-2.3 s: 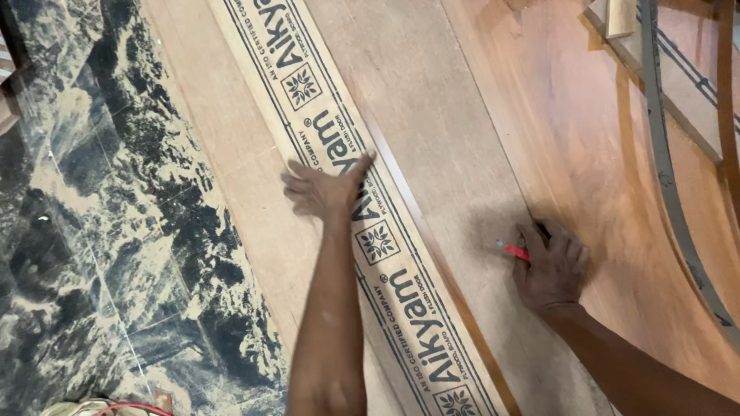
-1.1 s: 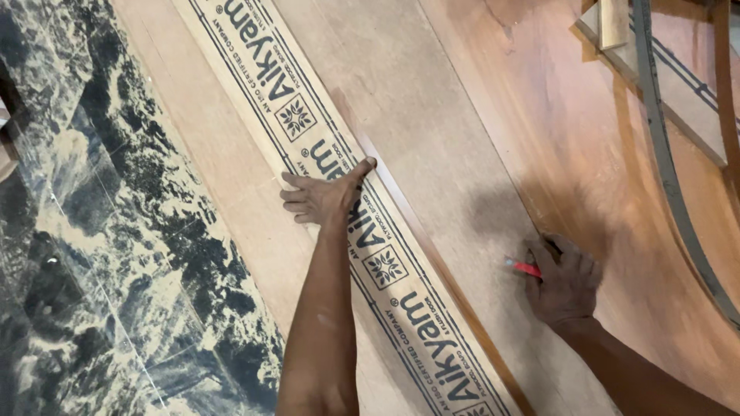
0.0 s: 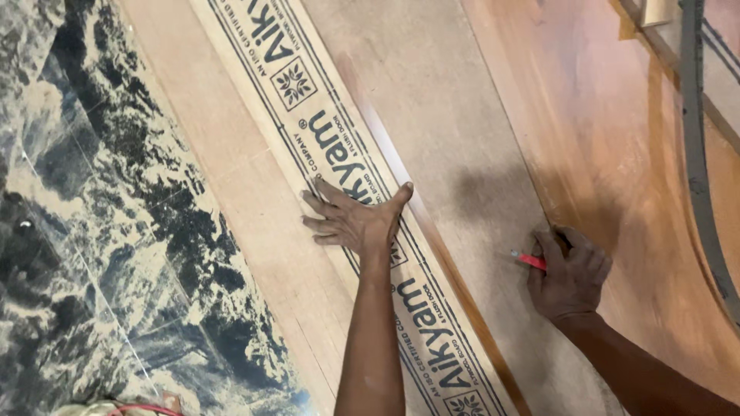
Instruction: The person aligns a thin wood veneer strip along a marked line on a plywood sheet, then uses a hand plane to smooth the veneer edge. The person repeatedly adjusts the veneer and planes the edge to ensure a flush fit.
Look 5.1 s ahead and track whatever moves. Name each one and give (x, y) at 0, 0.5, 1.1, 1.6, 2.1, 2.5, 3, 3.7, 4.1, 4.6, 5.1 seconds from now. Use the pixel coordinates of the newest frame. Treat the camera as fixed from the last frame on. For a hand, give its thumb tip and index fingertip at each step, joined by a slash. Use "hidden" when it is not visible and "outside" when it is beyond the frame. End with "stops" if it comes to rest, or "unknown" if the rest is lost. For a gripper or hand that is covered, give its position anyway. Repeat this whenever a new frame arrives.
red-handled cutter: (532, 261) (535, 261) (534, 262) (525, 242) (406, 80) (411, 82) (415, 83) (419, 85) (416, 85) stops
plywood plank printed Aikyam: (347, 185) (349, 194) (345, 172) (346, 168) (346, 171) (341, 168) (349, 174) (346, 162) stops
left hand: (409, 192)/(312, 181) (405, 191)/(321, 181) (403, 190)/(335, 182) (403, 188)/(335, 179) (405, 191)/(337, 182) (381, 178)/(332, 177) (329, 103)/(248, 112) (334, 83)/(241, 76) (350, 79)/(255, 68) (341, 72)/(258, 63) (349, 72)/(256, 58)
right hand: (533, 261)/(539, 234) (535, 257)/(541, 234) (533, 250)/(539, 230) (522, 223)/(525, 208) (416, 73)/(403, 48) (422, 86)/(409, 50) unknown

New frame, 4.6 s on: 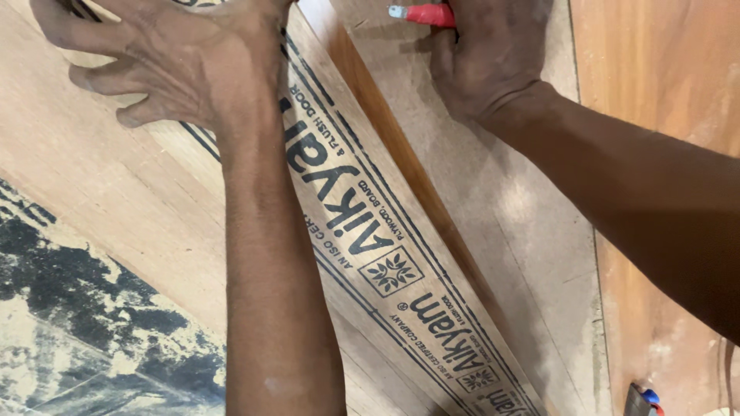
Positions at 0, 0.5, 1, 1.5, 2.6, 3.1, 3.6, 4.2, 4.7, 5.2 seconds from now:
red-handled cutter: (428, 14) (426, 20) (425, 19) (426, 21) hidden (614, 353) (604, 381) (589, 360) (590, 362) (592, 355)
plywood plank printed Aikyam: (314, 156) (321, 159) (325, 161) (327, 162) (332, 216) (413, 294) (506, 402) (508, 409) (505, 406) (500, 399)
left hand: outside outside outside outside (401, 256)/(357, 231) (388, 222)/(342, 201) (523, 352)/(519, 334) outside/(543, 414) outside/(533, 405) outside/(534, 415)
right hand: (460, 36)/(447, 9) (454, 36)/outside (454, 34)/outside (455, 32)/outside (451, 87)/(452, 78) (604, 335)/(614, 319) (597, 365)/(612, 356) (598, 360)/(606, 349) (600, 358)/(612, 355) (601, 356)/(610, 342)

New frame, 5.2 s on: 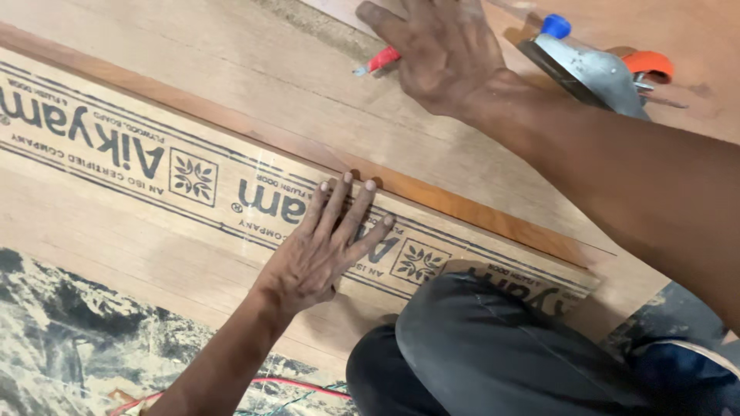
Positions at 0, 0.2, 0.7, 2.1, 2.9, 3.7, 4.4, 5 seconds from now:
red-handled cutter: (383, 59) (394, 65) (394, 59) (407, 76) (412, 81) (409, 87) (411, 82) outside
plywood plank printed Aikyam: (231, 188) (239, 189) (211, 170) (199, 175) (204, 182) (203, 181) (202, 181) outside
left hand: (344, 285)/(391, 214) (340, 280)/(377, 199) (241, 260)/(272, 156) (236, 234)/(278, 168) (225, 224)/(282, 166) (219, 253)/(282, 164) (218, 249)/(285, 161) (279, 198)/(306, 171)
right hand: (401, 51)/(369, 11) (404, 55)/(373, 13) (405, 55)/(373, 18) (404, 66)/(381, 26) (405, 69)/(388, 35) (394, 84)/(391, 37) (401, 81)/(395, 35) outside

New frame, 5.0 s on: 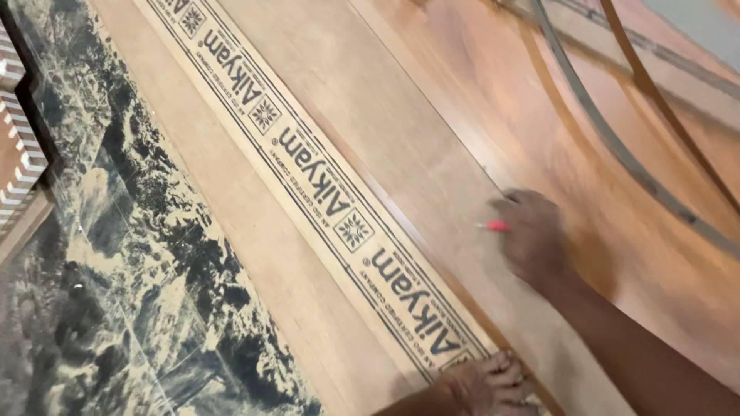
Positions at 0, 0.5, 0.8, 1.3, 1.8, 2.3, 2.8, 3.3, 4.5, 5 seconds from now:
red-handled cutter: (496, 225) (451, 199) (449, 204) (454, 202) (450, 200) (447, 198) (449, 199) (442, 195) (378, 150) (382, 154)
thin brown veneer strip: (457, 289) (457, 289) (457, 289) (457, 289) (457, 289) (457, 289) (457, 289) (457, 289) (428, 230) (425, 226)
left hand: (497, 412)/(530, 407) (482, 337)/(476, 308) (349, 177)/(284, 195) (364, 169)/(302, 179) (365, 174)/(305, 180) (353, 178)/(308, 183) (334, 179)/(308, 183) (336, 181)/(306, 183) (351, 176)/(295, 178) (360, 175)/(285, 186)
right hand: (507, 235)/(497, 212) (457, 205)/(445, 175) (456, 203)/(444, 176) (457, 199)/(448, 173) (450, 189)/(444, 173) (452, 185)/(443, 172) (449, 189)/(446, 173) (442, 188)/(441, 170) (371, 163)/(388, 140) (373, 168)/(391, 145)

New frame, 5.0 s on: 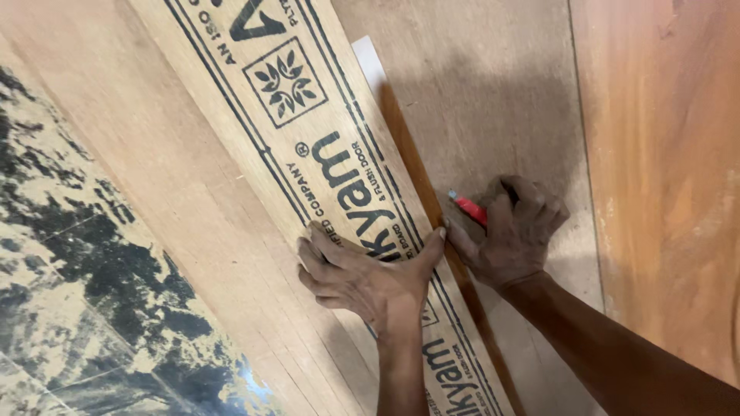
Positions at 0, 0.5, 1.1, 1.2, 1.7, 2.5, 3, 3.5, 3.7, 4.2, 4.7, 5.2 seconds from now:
left hand: (434, 239)/(307, 232) (429, 235)/(304, 232) (430, 235)/(304, 238) (429, 236)/(303, 237) (429, 236)/(303, 236) (433, 238)/(310, 230) (438, 248)/(316, 234) (451, 268)/(333, 262) (452, 271)/(339, 257) stops
right hand: (449, 222)/(488, 201) (449, 222)/(489, 203) (447, 220)/(484, 206) (448, 219)/(485, 206) (449, 221)/(485, 211) (449, 219)/(483, 210) (464, 211)/(481, 207) stops

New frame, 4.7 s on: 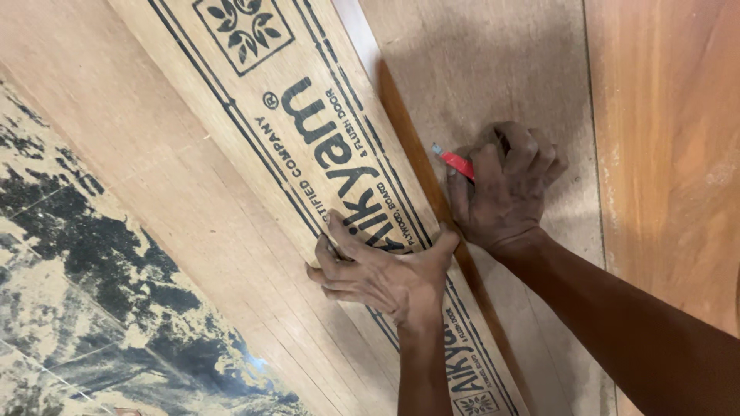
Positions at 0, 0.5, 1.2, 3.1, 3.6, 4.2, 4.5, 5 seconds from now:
red-handled cutter: (458, 163) (457, 164) (455, 161) outside outside outside outside hidden
plywood plank printed Aikyam: (331, 168) (333, 172) (333, 172) outside (471, 229) (307, 105) (321, 132) (346, 160)
right hand: (455, 169)/(471, 161) (455, 169)/(472, 161) (454, 168)/(472, 162) outside outside (345, 41)/(356, 42) (349, 41)/(358, 28) (483, 299)/(486, 289)

